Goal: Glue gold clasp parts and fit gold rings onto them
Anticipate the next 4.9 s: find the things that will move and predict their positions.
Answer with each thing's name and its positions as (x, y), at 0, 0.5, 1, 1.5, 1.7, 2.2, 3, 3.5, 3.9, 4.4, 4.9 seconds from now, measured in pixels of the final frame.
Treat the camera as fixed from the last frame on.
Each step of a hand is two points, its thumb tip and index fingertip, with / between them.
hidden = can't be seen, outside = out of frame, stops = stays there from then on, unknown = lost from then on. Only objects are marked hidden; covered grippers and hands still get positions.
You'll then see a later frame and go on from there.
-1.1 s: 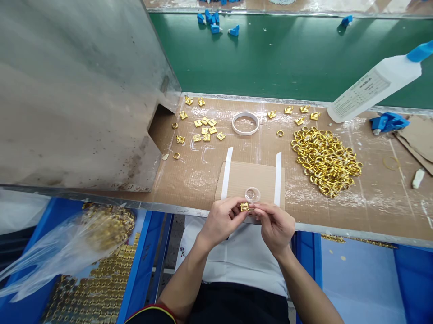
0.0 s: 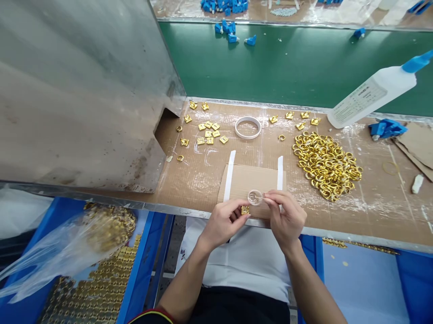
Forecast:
thin glue applicator stick: (260, 197) (256, 195) (257, 195) (260, 196) (261, 196) (256, 209) (255, 210) (255, 210) (255, 210) (255, 211) (260, 197)
right hand: (268, 197)/(263, 200) (261, 193)/(255, 195) (262, 193)/(257, 195) (270, 193)/(264, 197) (274, 192)/(268, 194) (264, 208)/(259, 211) (262, 209)/(255, 211) (262, 210)/(257, 212) (262, 210)/(255, 212) (263, 210)/(255, 212) (266, 196)/(261, 199)

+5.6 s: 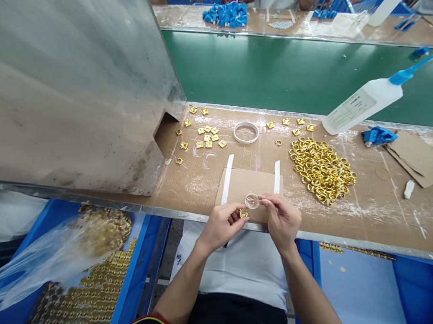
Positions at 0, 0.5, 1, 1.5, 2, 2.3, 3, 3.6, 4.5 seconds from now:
thin glue applicator stick: (256, 200) (255, 213) (252, 215) stops
right hand: (264, 198)/(259, 201) (268, 211)/(264, 212) (259, 214)/(254, 215) stops

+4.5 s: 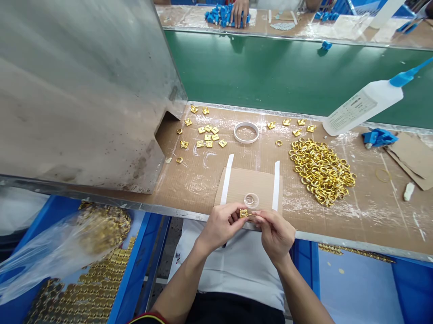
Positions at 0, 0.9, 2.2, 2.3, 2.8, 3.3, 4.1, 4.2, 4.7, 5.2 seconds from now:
square gold clasp part: (244, 213) (243, 214) (244, 213) (243, 213) (243, 214) (244, 213) (244, 213) (244, 213) (241, 214) (226, 231)
thin glue applicator stick: (251, 214) (253, 199) (251, 213) (251, 214) (251, 214) (251, 214) (252, 214) (252, 214) (258, 205) hidden
left hand: (246, 217)/(249, 211) (246, 218)/(250, 210) (247, 217)/(250, 211) (247, 217)/(249, 211) (246, 217)/(249, 211) (247, 217)/(250, 211) (245, 217)/(249, 211) (246, 218)/(249, 211) (244, 218)/(247, 210) (232, 238)/(233, 225)
right hand: (258, 214)/(252, 216) (260, 198)/(254, 202) (258, 212)/(252, 215) (258, 213)/(252, 216) (258, 212)/(252, 215) (257, 213)/(251, 215) (259, 213)/(254, 214) (259, 213)/(254, 214) (265, 205)/(260, 207) (261, 227)/(252, 227)

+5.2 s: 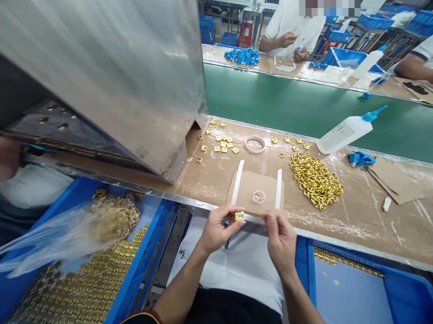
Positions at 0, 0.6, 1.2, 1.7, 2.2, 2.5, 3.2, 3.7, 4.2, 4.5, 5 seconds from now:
square gold clasp part: (239, 216) (204, 261) (108, 237) (111, 246) (114, 257) (115, 262) (214, 277) (216, 261) (218, 258) (221, 250) (230, 244)
gold ring: hidden hidden hidden hidden hidden outside (226, 276) (232, 251) (236, 254) (251, 259) (264, 248)
left hand: (245, 221)/(244, 212) (214, 276)/(217, 249) (94, 251)/(120, 225) (112, 201)/(125, 189) (102, 253)/(119, 232) (99, 273)/(123, 251) (210, 287)/(219, 268) (210, 265)/(220, 252) (212, 264)/(222, 252) (215, 255)/(228, 242) (228, 248)/(233, 235)
right hand: (268, 212)/(260, 215) (207, 252)/(218, 260) (78, 172)/(85, 175) unknown

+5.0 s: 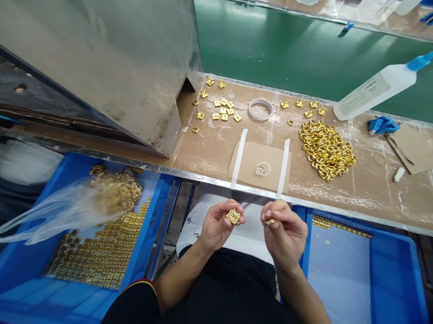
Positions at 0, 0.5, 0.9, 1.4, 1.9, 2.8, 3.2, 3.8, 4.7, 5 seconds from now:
square gold clasp part: (233, 217) (237, 211) (236, 210) (232, 212) (228, 212) (227, 211) (227, 212) (229, 212) (225, 212) (226, 216)
gold ring: (270, 221) (243, 211) (240, 207) (235, 209) (230, 210) (230, 209) (231, 209) (233, 210) (229, 211) (231, 214)
left hand: (230, 221)/(235, 208) (238, 217)/(241, 203) (241, 217)/(242, 202) (235, 218)/(235, 204) (225, 212)/(232, 206) (226, 208)/(230, 216) (226, 207)/(229, 217) (228, 205)/(231, 218) (224, 203)/(227, 218) (222, 208)/(227, 220)
right hand: (269, 220)/(270, 217) (245, 212)/(242, 208) (243, 210)/(239, 211) (237, 210)/(235, 214) (230, 209)/(229, 212) (233, 208)/(228, 208) (234, 214)/(234, 214) (237, 211)/(235, 215) (232, 213)/(231, 217) (234, 215)/(233, 218)

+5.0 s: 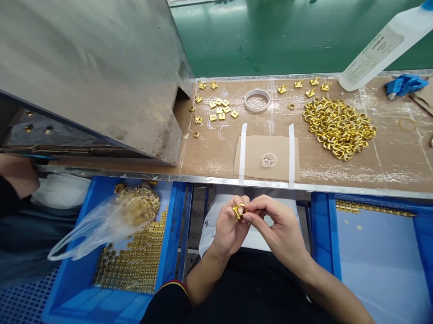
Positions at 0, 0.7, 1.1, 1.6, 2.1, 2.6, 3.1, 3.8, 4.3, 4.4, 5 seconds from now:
square gold clasp part: (237, 212) (240, 204) (238, 202) (238, 205) (234, 213) (230, 215) (229, 210) (234, 208) (223, 204) (224, 205) (229, 206)
gold ring: (241, 210) (244, 204) (242, 201) (242, 204) (237, 209) (235, 212) (235, 208) (239, 209) (227, 204) (229, 204) (234, 205)
left hand: (231, 206)/(240, 217) (245, 211)/(245, 196) (243, 209)/(244, 194) (244, 211)/(244, 197) (233, 220)/(237, 212) (225, 214)/(233, 219) (225, 204)/(233, 216) (237, 213)/(241, 198) (230, 208)/(231, 195) (231, 208)/(232, 197) (236, 210)/(237, 199)
right hand: (244, 211)/(243, 214) (244, 204)/(238, 201) (243, 201)/(235, 200) (245, 201)/(238, 205) (241, 205)/(229, 204) (242, 210)/(235, 200) (242, 211)/(237, 209) (239, 210)/(236, 209) (232, 203)/(224, 209) (232, 203)/(224, 210) (238, 206)/(230, 210)

